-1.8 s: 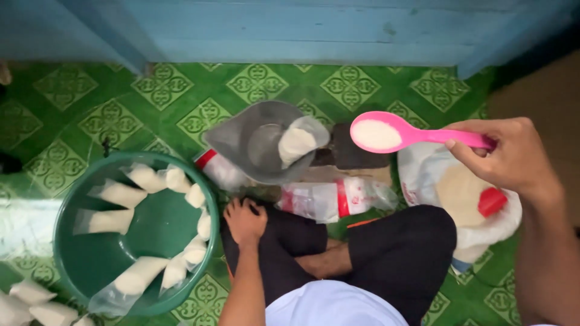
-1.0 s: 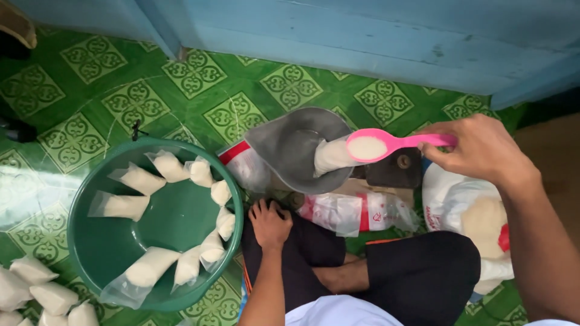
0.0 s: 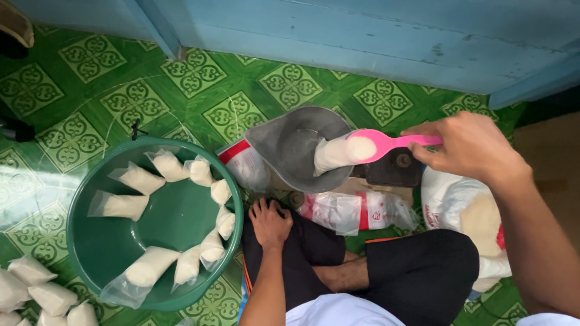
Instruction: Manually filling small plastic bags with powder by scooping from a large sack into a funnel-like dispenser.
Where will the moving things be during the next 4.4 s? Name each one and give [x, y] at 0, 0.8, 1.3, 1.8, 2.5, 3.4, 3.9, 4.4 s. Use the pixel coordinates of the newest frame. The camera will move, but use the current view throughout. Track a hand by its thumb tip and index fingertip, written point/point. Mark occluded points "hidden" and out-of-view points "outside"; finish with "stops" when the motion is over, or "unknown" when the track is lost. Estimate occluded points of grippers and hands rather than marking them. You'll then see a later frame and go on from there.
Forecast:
pink plastic spoon: [387, 144] [376, 143] [385, 153] [381, 155] [384, 155] [381, 138] [372, 143] [380, 147]
right hand: [417, 145]/[407, 132] [400, 145]/[392, 133] [411, 153]/[409, 146] [411, 159]/[404, 158] [416, 157]/[411, 160] [415, 130]/[395, 126] [406, 146]/[393, 144] [410, 157]/[405, 150]

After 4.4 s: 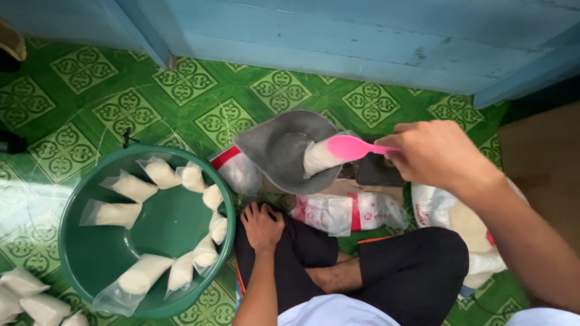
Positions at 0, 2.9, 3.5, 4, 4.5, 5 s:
pink plastic spoon: [362, 148] [476, 231] [477, 232] [475, 231] [488, 229] [513, 213]
left hand: [272, 214]/[269, 213] outside [398, 297]/[393, 290] [322, 258]/[320, 253] [265, 226]/[246, 207] [261, 210]/[248, 199]
right hand: [391, 156]/[386, 150] [472, 255]/[471, 245] [470, 254]/[473, 245] [477, 254]/[464, 250] [488, 255]/[485, 246] [529, 240]/[531, 235]

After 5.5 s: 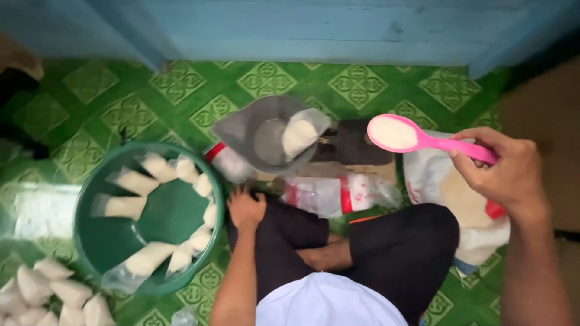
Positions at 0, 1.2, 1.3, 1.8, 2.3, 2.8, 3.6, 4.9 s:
pink plastic spoon: [421, 139] [323, 117] [321, 116] [321, 118] [319, 119] [318, 118] [333, 115] [323, 109]
right hand: [456, 153]/[458, 138] [342, 119]/[348, 110] [340, 117]/[346, 110] [339, 118]/[346, 112] [338, 120]/[338, 112] [339, 120]/[336, 110] [352, 116]/[350, 105] [342, 103]/[338, 97]

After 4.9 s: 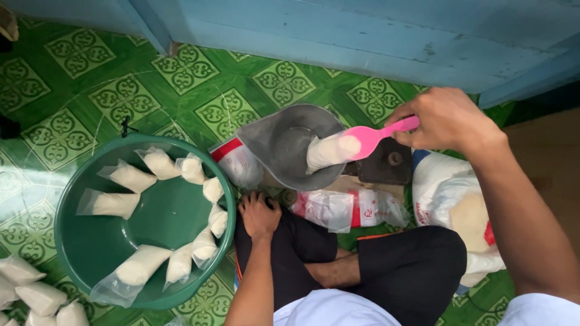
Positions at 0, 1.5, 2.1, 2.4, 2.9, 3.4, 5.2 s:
pink plastic spoon: [374, 137] [364, 145] [362, 144] [399, 143] [520, 209] [480, 254] [479, 233]
left hand: [271, 202]/[266, 200] [270, 200]/[266, 199] [271, 200]/[267, 198] [270, 201]/[265, 199] [296, 218]/[300, 217] [302, 305]/[306, 300] unknown
right hand: [401, 135]/[391, 126] [380, 153]/[391, 148] [379, 156]/[388, 150] [425, 155]/[421, 140] [543, 236]/[542, 230] [481, 264]/[483, 265] [472, 250]/[476, 245]

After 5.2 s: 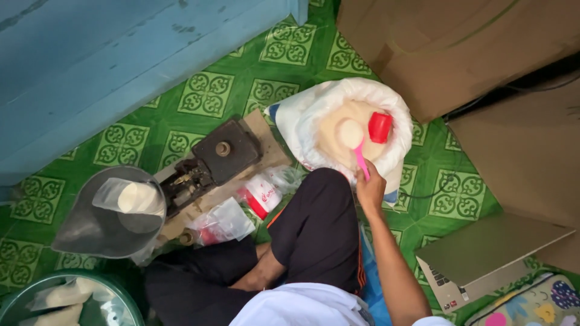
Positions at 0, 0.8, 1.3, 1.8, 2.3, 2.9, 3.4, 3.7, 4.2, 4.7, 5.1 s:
pink plastic spoon: [357, 147] [357, 144] [354, 148] [354, 149] [335, 144] [171, 181] [109, 186] [100, 197] [93, 204] [88, 207] [87, 209]
right hand: [360, 167]/[363, 158] [358, 168]/[363, 157] [364, 170]/[363, 161] [365, 170]/[365, 163] [358, 165]/[357, 152] [198, 177]/[193, 166] [119, 179]/[122, 167] [106, 190]/[112, 177] [95, 200]/[105, 183] [90, 201]/[100, 187] [90, 203]/[97, 190]

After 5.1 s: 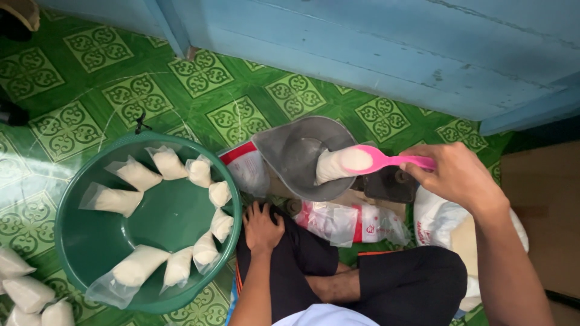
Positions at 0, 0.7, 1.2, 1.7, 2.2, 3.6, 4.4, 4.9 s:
pink plastic spoon: [381, 160] [395, 161] [399, 162] [404, 163] [438, 178] [486, 265] [473, 224] [411, 191]
right hand: [412, 166]/[403, 156] [425, 169]/[419, 157] [428, 169]/[422, 157] [438, 173]/[430, 161] [464, 198]/[468, 188] [486, 289]/[488, 281] [481, 256]/[487, 247] [425, 220]/[427, 208]

